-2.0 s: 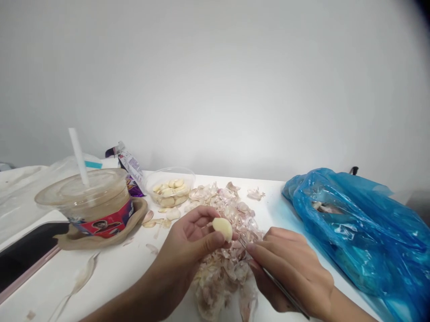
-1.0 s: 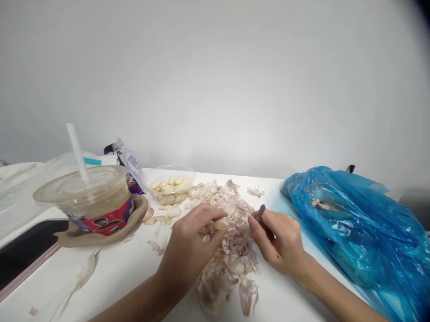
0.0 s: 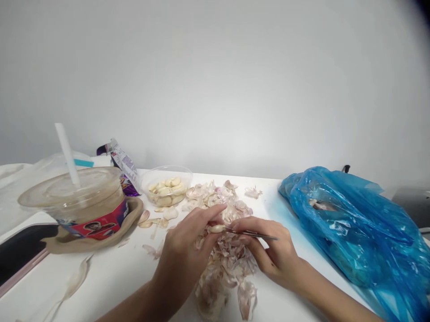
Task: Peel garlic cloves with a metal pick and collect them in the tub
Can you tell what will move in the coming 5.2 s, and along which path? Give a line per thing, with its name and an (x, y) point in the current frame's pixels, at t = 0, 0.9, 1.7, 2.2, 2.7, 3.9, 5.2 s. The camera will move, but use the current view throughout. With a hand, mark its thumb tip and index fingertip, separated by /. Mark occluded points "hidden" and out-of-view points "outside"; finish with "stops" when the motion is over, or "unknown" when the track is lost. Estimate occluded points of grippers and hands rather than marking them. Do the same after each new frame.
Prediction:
pale garlic clove: (218, 229) (220, 230) (221, 236) stops
thin metal pick: (252, 234) (255, 245) (256, 246) (258, 247) (260, 250) (261, 260) (262, 257)
right hand: (244, 238)/(232, 230) (243, 248)/(232, 238) (245, 247)/(234, 244) (246, 246)/(236, 246) (247, 250)/(237, 244) (243, 259)/(232, 247) (246, 255)/(236, 248)

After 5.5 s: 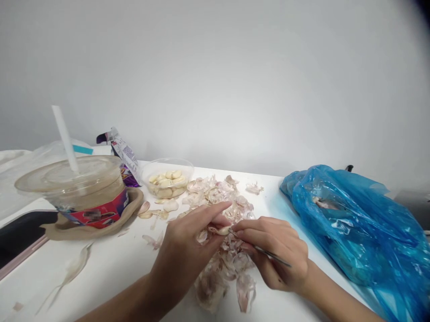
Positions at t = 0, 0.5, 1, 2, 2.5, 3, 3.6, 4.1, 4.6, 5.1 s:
pale garlic clove: (223, 231) (222, 232) (224, 240) (224, 234) (225, 230) (222, 229) (222, 227) (221, 221) (219, 217) (225, 221)
thin metal pick: (263, 250) (257, 242) (258, 245) (259, 251) (269, 249) (264, 243) (267, 245) (279, 241) (276, 230) (265, 215)
left hand: (220, 229)/(231, 207) (213, 229)/(230, 207) (224, 236)/(240, 221) (223, 231)/(236, 212) (226, 230)/(234, 219) (224, 230)/(231, 208) (225, 230)/(233, 210) (221, 225)/(225, 206) (221, 224)/(224, 214) (223, 226)/(229, 219)
right hand: (246, 251)/(235, 242) (246, 242)/(233, 240) (237, 249)/(230, 248) (244, 249)/(234, 242) (252, 243)/(242, 237) (251, 242)/(241, 236) (251, 244)/(242, 236) (258, 236)/(250, 228) (258, 229)/(250, 220) (256, 221)/(246, 215)

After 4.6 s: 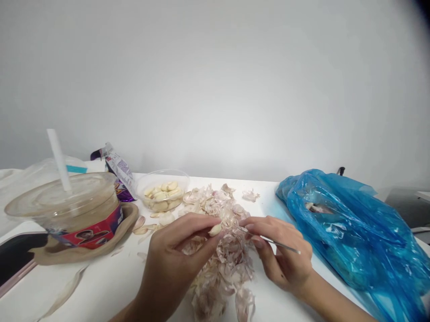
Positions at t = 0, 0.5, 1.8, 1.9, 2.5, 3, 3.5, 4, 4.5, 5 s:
pale garlic clove: (216, 230) (221, 233) (221, 232) (221, 232) (220, 230) (221, 232) (221, 233) (222, 233) (224, 236) (221, 240)
thin metal pick: (271, 241) (260, 226) (247, 231) (246, 232) (250, 224) (253, 223) (252, 225) (253, 230) (255, 224) (249, 223)
left hand: (218, 237)/(220, 227) (219, 239)/(225, 231) (214, 241)/(224, 233) (214, 240)/(223, 235) (218, 233)/(224, 236) (222, 236)/(227, 238) (213, 233)/(224, 235) (215, 234)/(225, 237) (220, 237)/(229, 239) (219, 237)/(230, 241)
right hand: (253, 240)/(245, 231) (251, 232)/(241, 226) (240, 237)/(229, 235) (240, 237)/(229, 235) (246, 230)/(234, 225) (248, 230)/(236, 225) (245, 232)/(234, 231) (246, 235)/(233, 235) (247, 227)/(236, 231) (246, 219)/(245, 238)

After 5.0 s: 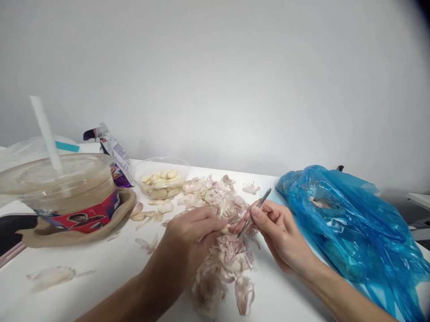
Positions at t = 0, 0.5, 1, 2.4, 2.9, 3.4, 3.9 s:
pale garlic clove: (224, 229) (225, 226) (226, 223) (226, 227) (225, 226) (225, 231) (230, 236)
thin metal pick: (254, 213) (263, 202) (265, 217) (260, 219) (258, 219) (250, 221) (245, 225)
right hand: (252, 209)/(250, 228) (257, 204)/(245, 206) (253, 222)/(242, 213) (250, 225)/(240, 219) (250, 223)/(238, 220) (243, 228)/(231, 224) (241, 230)/(227, 226)

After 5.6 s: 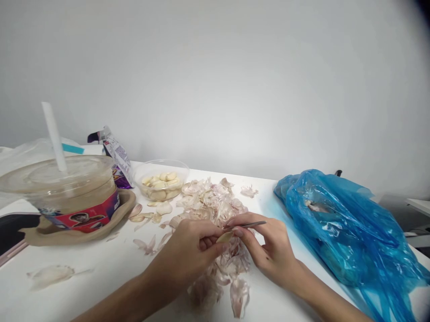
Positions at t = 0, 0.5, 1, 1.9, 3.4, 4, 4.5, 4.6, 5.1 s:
left hand: (233, 243)/(221, 260) (231, 239)/(222, 255) (231, 238)/(220, 256) (227, 237)/(221, 253) (221, 244)/(221, 259) (224, 243)/(214, 259) stops
right hand: (239, 232)/(227, 229) (237, 232)/(227, 229) (236, 233)/(227, 230) (235, 237)/(225, 234) (233, 242)/(224, 238) (234, 240)/(225, 236) stops

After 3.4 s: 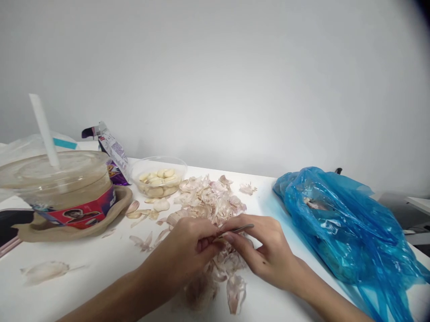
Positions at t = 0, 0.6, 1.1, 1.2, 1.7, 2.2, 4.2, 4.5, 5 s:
pale garlic clove: (220, 240) (220, 238) (221, 238) (220, 238) (221, 239) (221, 239) (220, 239) (223, 228) (224, 227)
thin metal pick: (237, 230) (238, 228) (239, 227) (238, 226) (239, 226) (238, 227) (245, 234) (272, 221) (277, 229)
left hand: (218, 242)/(217, 256) (221, 240)/(211, 256) (222, 238)/(213, 254) (221, 239)/(213, 256) (224, 239)/(216, 254) (223, 242)/(214, 256) (226, 238)/(226, 250) (230, 239)/(233, 243) (231, 237)/(238, 233)
right hand: (229, 239)/(220, 235) (230, 237)/(221, 233) (231, 235)/(222, 234) (231, 235)/(222, 233) (231, 234)/(223, 233) (230, 235)/(222, 234) (234, 242)/(223, 236) (257, 225)/(249, 217) (261, 233)/(254, 220)

